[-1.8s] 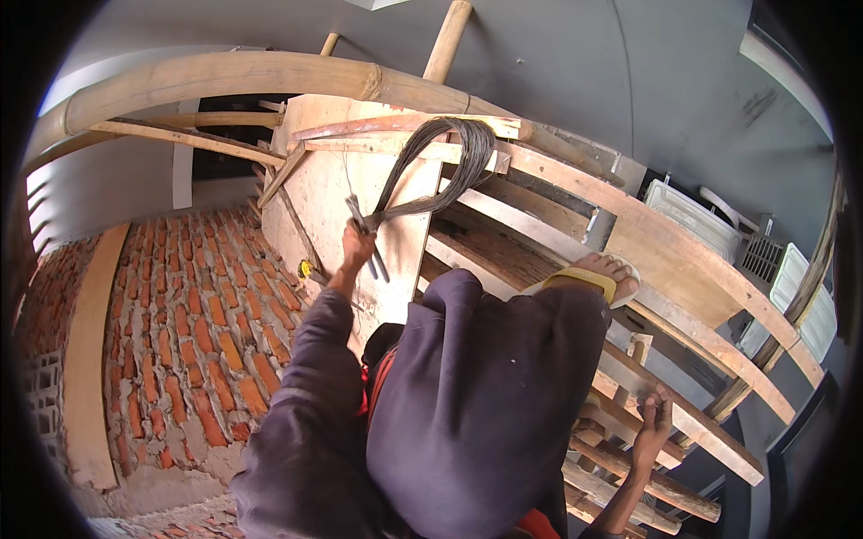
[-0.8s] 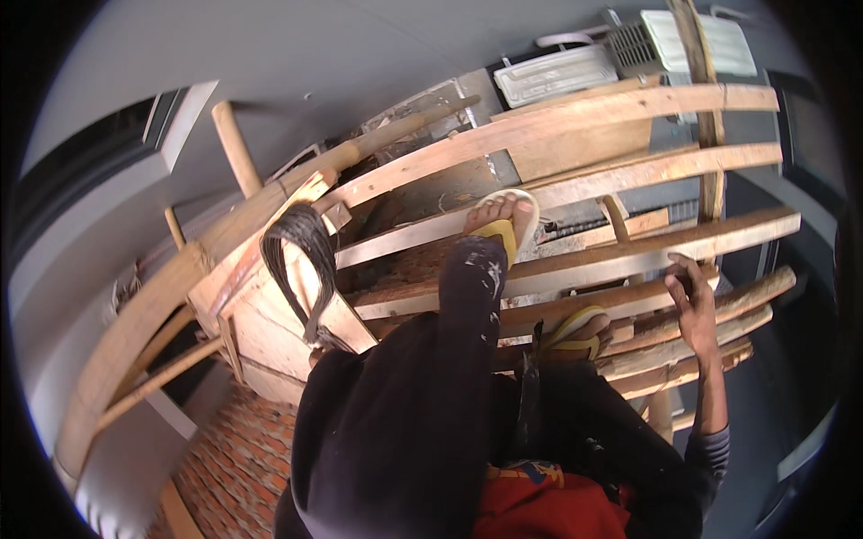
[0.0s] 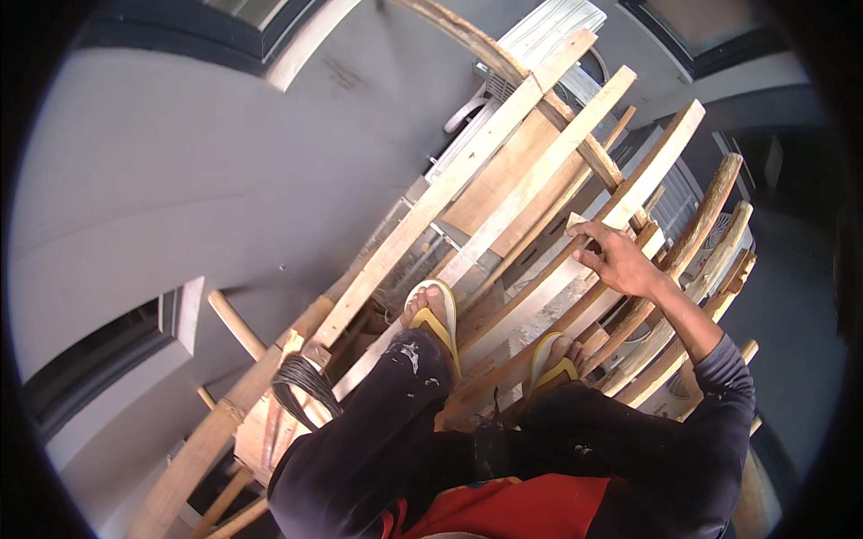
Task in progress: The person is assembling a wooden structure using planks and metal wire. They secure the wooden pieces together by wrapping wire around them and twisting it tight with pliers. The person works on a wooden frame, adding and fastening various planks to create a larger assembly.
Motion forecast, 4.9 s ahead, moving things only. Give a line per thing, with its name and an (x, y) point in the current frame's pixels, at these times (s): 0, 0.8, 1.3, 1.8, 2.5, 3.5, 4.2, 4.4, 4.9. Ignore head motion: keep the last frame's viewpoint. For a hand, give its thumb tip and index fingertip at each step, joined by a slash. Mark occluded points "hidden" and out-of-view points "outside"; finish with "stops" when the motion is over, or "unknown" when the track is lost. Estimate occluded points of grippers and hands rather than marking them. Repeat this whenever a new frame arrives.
length of tie wire: hidden (447, 264) (539, 196) (460, 234) (446, 255) (588, 233) (675, 212) (648, 233) (644, 234)
left hand: (419, 344)/(413, 343) (437, 264)/(422, 263) (429, 187)/(417, 158) (343, 119)/(364, 103) (327, 141)/(334, 126) (486, 150)/(485, 153) (477, 197)/(484, 224) (485, 200)/(480, 232) (491, 199)/(478, 236)
right hand: (577, 254)/(574, 232) (502, 289)/(475, 264) (579, 230)/(559, 214) (547, 298)/(526, 287) (536, 304)/(517, 292) (596, 290)/(583, 285) (676, 307)/(666, 308) (659, 305)/(649, 308) (653, 308)/(641, 313)

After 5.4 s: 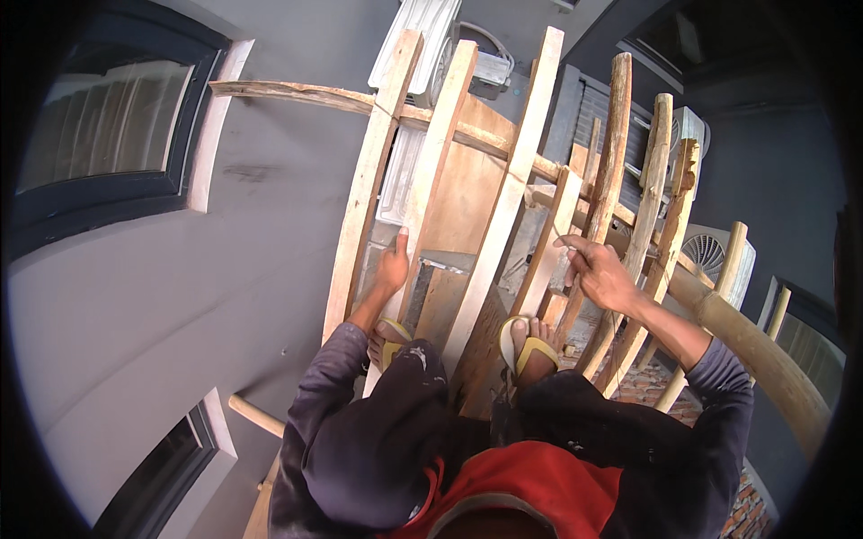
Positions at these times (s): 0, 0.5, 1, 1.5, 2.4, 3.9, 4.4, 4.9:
length of tie wire: (526, 189) (480, 208) (453, 173) (447, 178) (447, 181) (461, 143) (455, 129) (452, 133)
left hand: (401, 230)/(403, 260) (414, 182)/(405, 171) (429, 91)/(430, 94) (439, 102)/(432, 99) (440, 100)/(434, 100) (428, 111)/(429, 104) (428, 115)/(425, 100) (427, 117)/(429, 112)
right hand: (573, 251)/(559, 247) (488, 263)/(476, 258) (447, 220)/(445, 205) (438, 207)/(431, 197) (457, 219)/(459, 217) (472, 142)/(471, 149) (461, 127)/(461, 127) (463, 134)/(465, 134)

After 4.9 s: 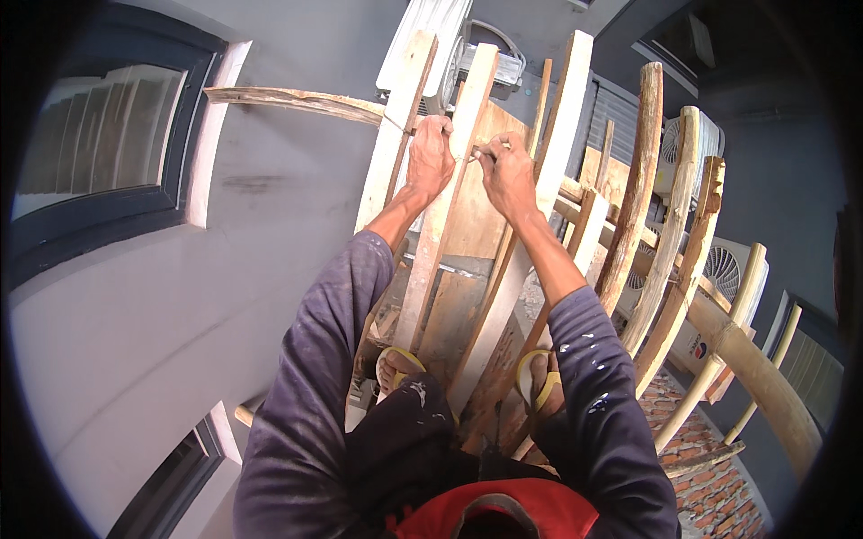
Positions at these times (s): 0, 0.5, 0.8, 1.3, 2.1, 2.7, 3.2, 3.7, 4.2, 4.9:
length of tie wire: (472, 151) (460, 124) (469, 122) (479, 130) (469, 132) (458, 137) (484, 139) (466, 137) (485, 134) (471, 141)
left hand: (444, 131)/(446, 126) (454, 143)/(449, 131) (444, 135)/(446, 124) (433, 126)/(426, 133) (470, 132)/(454, 142) (451, 130)/(452, 144) (483, 146)/(473, 147) (453, 147)/(456, 141) (466, 141)/(462, 139) (458, 147)/(451, 148)
right hand: (485, 153)/(487, 152) (470, 133)/(471, 129) (473, 133)/(473, 128) (480, 148)/(481, 143) (467, 142)/(469, 135) (473, 149)/(473, 149) (477, 147)/(475, 141) (477, 146)/(476, 134) (487, 124)/(484, 85) (479, 143)/(480, 138)

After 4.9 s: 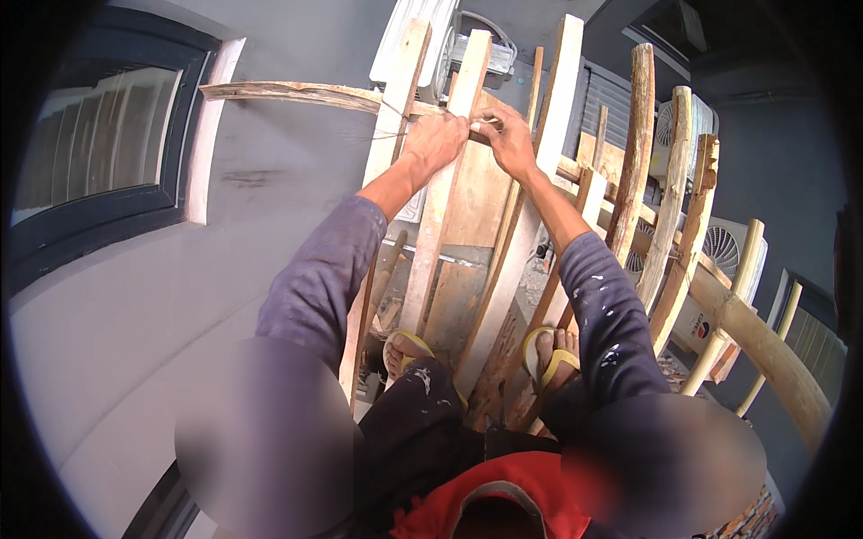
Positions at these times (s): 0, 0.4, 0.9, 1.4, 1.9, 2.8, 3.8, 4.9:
blue-handled pliers: hidden hidden hidden hidden hidden (426, 497) hidden (456, 180)
length of tie wire: (468, 124) (467, 128) (467, 134) (469, 154) (453, 156) (448, 160) (448, 160) hidden
left hand: (455, 130)/(448, 132) (463, 150)/(457, 140) (461, 199)/(456, 180) (461, 222)/(455, 228) (431, 200)/(407, 199) (402, 466)/(398, 476) (435, 327)/(424, 337) (430, 165)/(458, 149)
right hand: (476, 126)/(476, 121) (474, 123)/(474, 127) (475, 124)/(476, 128) (484, 133)/(485, 135) (491, 161)/(489, 162) (489, 120)/(488, 118) (546, 174)/(549, 164) (468, 264)/(440, 236)

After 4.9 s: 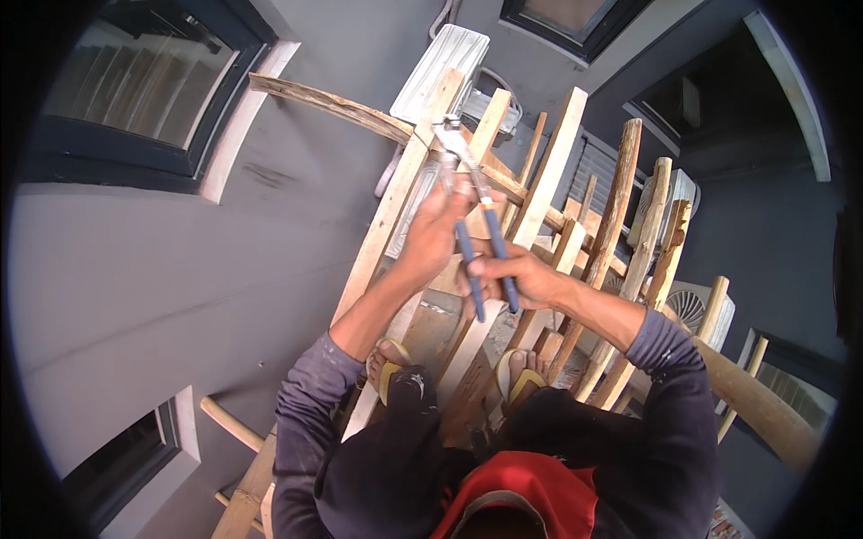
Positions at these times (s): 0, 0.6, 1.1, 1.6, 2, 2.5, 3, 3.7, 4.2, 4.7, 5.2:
blue-handled pliers: (469, 202) (522, 170) (520, 169) (515, 190) (507, 189) (512, 190) (510, 184) (507, 190) (500, 216) (511, 202) (502, 202)
left hand: (459, 181)/(476, 177) (463, 203)/(461, 193) (458, 211)/(465, 195) (459, 210)/(466, 198) (460, 211)/(468, 198) (466, 213)/(473, 196) (483, 202)/(483, 200) (518, 158)/(512, 169) (511, 184)/(506, 194) (523, 167)/(525, 177) (509, 170)/(508, 183)
right hand: (473, 264)/(449, 244) (554, 190)/(540, 172) (554, 188)/(539, 170) (538, 209)/(525, 198) (536, 208)/(521, 197) (537, 201)/(528, 194) (540, 193)/(549, 195) (533, 217)/(548, 169) (494, 245)/(497, 248) (537, 232)/(547, 217) (503, 228)/(534, 221)

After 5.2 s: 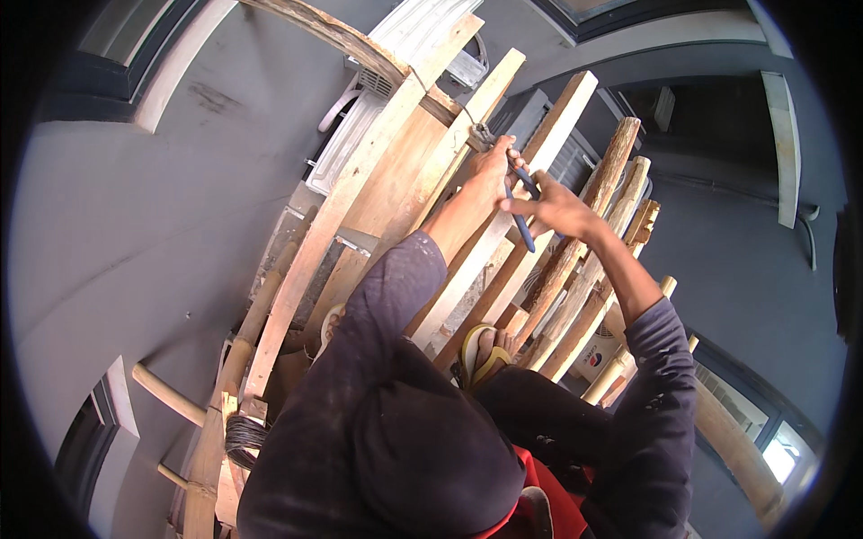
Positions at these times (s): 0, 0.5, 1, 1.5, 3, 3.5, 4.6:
blue-handled pliers: (511, 175) (479, 188) (479, 188) (476, 190) (509, 174) (507, 182) (480, 190)
left hand: (512, 138)/(508, 151) (499, 147)/(490, 156) (497, 154)/(496, 161) (493, 157)/(489, 165) (525, 164)/(519, 167) (517, 143)/(509, 160) (500, 155)/(502, 160)
right hand: (507, 203)/(529, 199) (462, 212)/(464, 210) (468, 209)/(468, 200) (464, 213)/(465, 209) (522, 210)/(528, 200) (501, 217)/(530, 197) (463, 214)/(461, 216)

